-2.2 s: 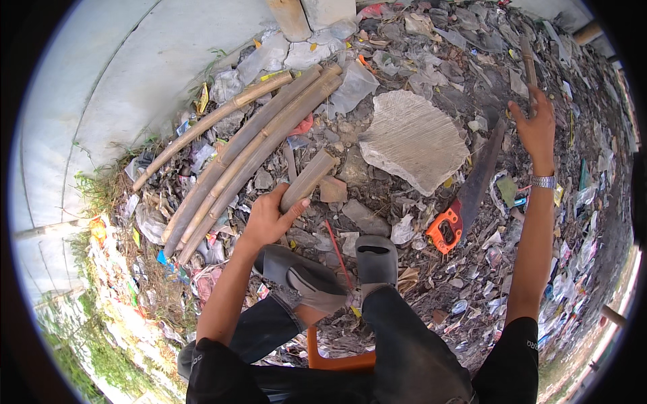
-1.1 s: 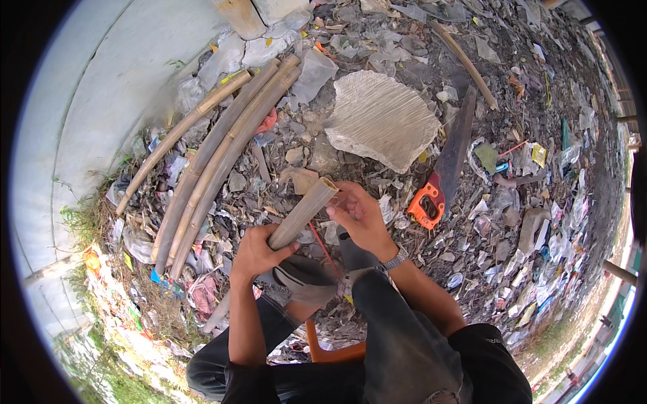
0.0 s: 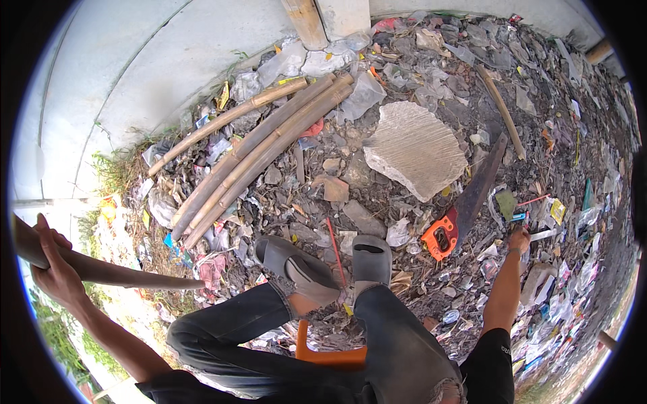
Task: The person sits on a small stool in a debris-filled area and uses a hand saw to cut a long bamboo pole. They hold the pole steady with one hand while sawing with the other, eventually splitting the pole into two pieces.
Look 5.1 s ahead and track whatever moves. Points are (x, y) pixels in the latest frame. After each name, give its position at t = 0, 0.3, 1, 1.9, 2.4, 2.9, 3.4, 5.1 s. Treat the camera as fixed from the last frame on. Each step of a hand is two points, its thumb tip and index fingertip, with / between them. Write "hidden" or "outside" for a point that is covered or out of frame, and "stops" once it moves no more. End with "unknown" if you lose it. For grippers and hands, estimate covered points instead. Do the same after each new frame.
long grey-brown bamboo pole: (101, 272) (53, 294) hidden hidden hidden hidden hidden hidden
machete with wrapped handle: (536, 236) (529, 265) hidden hidden hidden hidden hidden hidden
right hand: (522, 225)/(521, 231) (515, 252)/(514, 255) unknown

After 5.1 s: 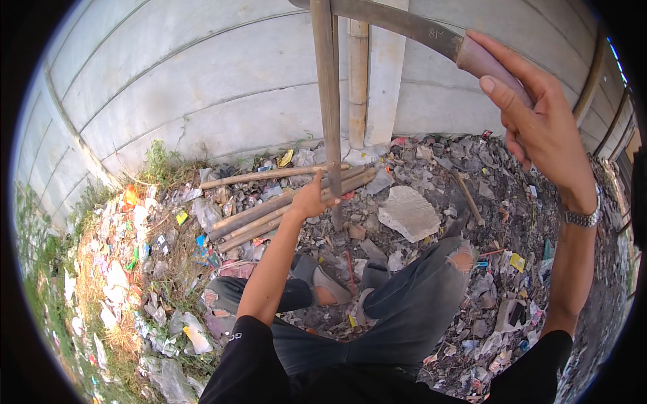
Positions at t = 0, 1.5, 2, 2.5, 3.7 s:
long grey-brown bamboo pole: (330, 106) (475, 134) (467, 133) (460, 132) (339, 110)
machete with wrapped handle: (435, 38) (567, 69) hidden hidden (398, 81)
left hand: (346, 198)/(326, 170) (293, 209)/(288, 197) (286, 212)/(283, 200) (260, 212)/(256, 201) (302, 45)/(275, 21)
right hand: (515, 71)/(499, 37) (570, 83)/(569, 72) unknown

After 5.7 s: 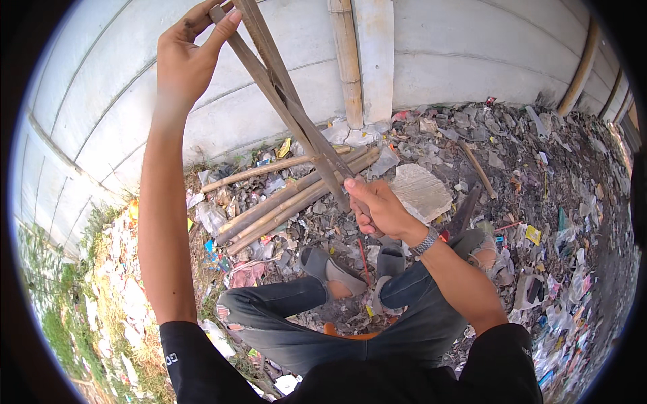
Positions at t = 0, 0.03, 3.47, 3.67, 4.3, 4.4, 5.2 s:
long grey-brown bamboo pole: (295, 116) (298, 114) (458, 126) (455, 123) (479, 60) (458, 99) (485, 50)
machete with wrapped handle: (323, 149) (326, 150) (528, 94) (488, 86) (598, 129) (507, 96) (576, 142)
left hand: (236, 19)/outside (238, 19)/outside (288, 263)/(282, 253) (288, 263)/(281, 251) (298, 268)/(292, 255) stops
right hand: (350, 180)/(365, 212) (351, 180)/(363, 212) (555, 96)/(558, 118) (488, 111)/(496, 135) (587, 84)/(581, 107) (523, 125)/(522, 147) (593, 111)/(582, 122)

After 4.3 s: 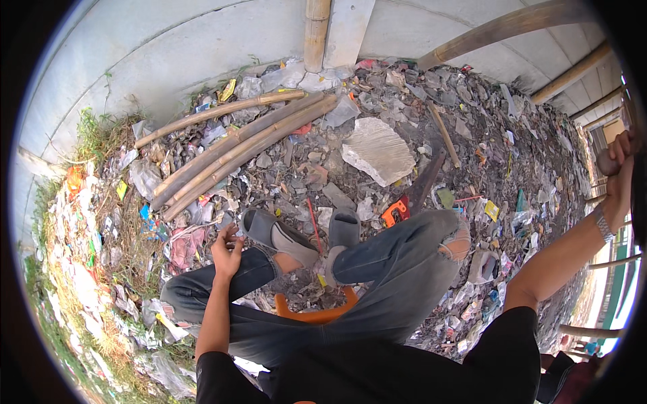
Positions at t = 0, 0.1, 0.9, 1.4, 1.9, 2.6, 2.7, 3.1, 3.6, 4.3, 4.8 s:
long grey-brown bamboo pole: (495, 30) (455, 62) (502, 22) (470, 55) (295, 55) (205, 114) (214, 115) (244, 110) (204, 64) (252, 54) (256, 58)
machete with wrapped handle: (609, 160) (517, 78) (577, 154) (496, 91) (351, 117) (292, 195) (296, 195) (296, 197) (242, 195) (292, 176) (296, 160)
left hand: (239, 239)/(231, 224) (237, 240)/(228, 225) (241, 242)/(234, 226) (243, 232)/(234, 216) (162, 15)/(138, 6) outside outside outside outside outside outside
right hand: (613, 115)/(597, 129) (529, 116)/(519, 136) (604, 137)/(588, 139) (485, 122)/(481, 136) (373, 203)/(384, 200) (324, 265)/(331, 263) (325, 272)/(329, 267) (312, 287)/(322, 285) (279, 303)/(292, 296) (320, 239)/(317, 255) (332, 236)/(330, 255)

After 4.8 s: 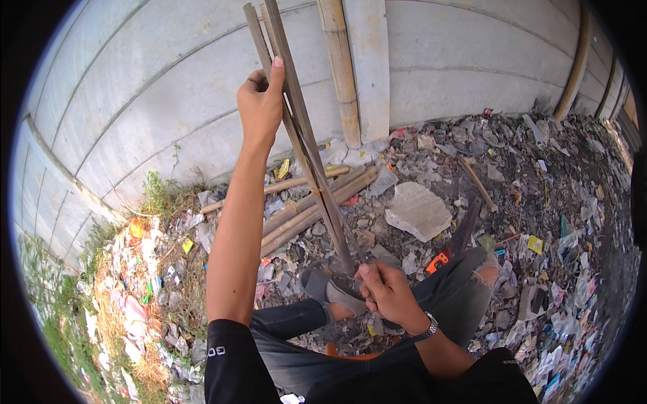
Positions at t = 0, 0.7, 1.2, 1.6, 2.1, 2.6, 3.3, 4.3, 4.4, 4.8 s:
long grey-brown bamboo pole: (303, 146) (319, 156) (339, 165) (312, 166) (321, 187) (308, 178) (286, 183) (250, 184) (249, 192) (298, 172)
machete with wrapped handle: (337, 214) (344, 204) (334, 194) (322, 208) (334, 228) (331, 247) (336, 264) (314, 241) (311, 247) (333, 242)
left hand: (279, 59)/(281, 79) (298, 62)/(288, 74) (293, 65)/(301, 77) (284, 70)/(278, 77) (272, 64)/(282, 70) (250, 77)/(256, 82) (216, 90)/(225, 94) (184, 116)/(193, 118) (182, 118)/(190, 119) (241, 71)/(243, 72)
right hand: (365, 266)/(365, 285) (346, 246)/(365, 246) (322, 281)/(335, 272) (330, 249)/(340, 254) (336, 275)/(343, 279) (324, 276)/(335, 282) (335, 288)/(341, 290) (308, 287)/(312, 290) (307, 288)/(313, 292) (349, 263)/(354, 277)

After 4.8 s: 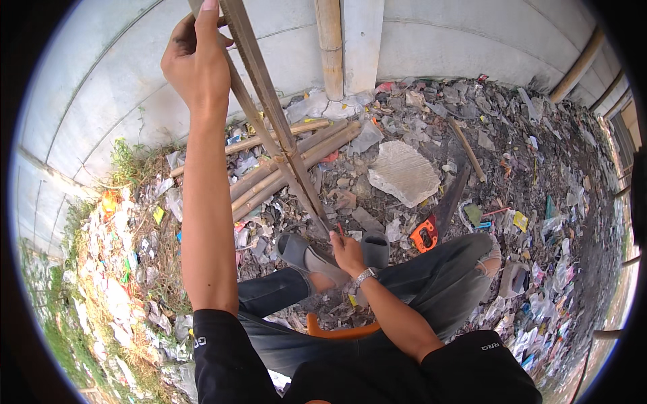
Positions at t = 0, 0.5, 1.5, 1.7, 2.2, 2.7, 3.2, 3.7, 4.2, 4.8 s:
long grey-brown bamboo pole: (273, 136) (486, 35) (486, 54) (499, 73) (393, 58) (269, 91) (286, 104) (272, 105) (288, 95) (449, 71)
machete with wrapped handle: (315, 207) (538, 50) (480, 72) (456, 113) (412, 153) (374, 171) (357, 214) (354, 200) (360, 205) (422, 166)
left hand: (198, 9)/(205, 13) (204, 227)/(198, 207) (255, 243)/(247, 228) (259, 250)/(250, 236) (274, 215)/(258, 192) (239, 84)/(254, 80) (277, 98)/(284, 103) (250, 93)/(264, 101) (270, 89)/(282, 91) (397, 60)/(351, 19)
right hand: (333, 232)/(338, 246) (545, 65)/(540, 103) (504, 102)/(507, 131) (464, 149)/(469, 166) (412, 171)/(423, 177) (380, 209)/(391, 209) (366, 247)/(371, 242) (350, 244)/(357, 243) (365, 239)/(371, 238) (424, 192)/(424, 211)

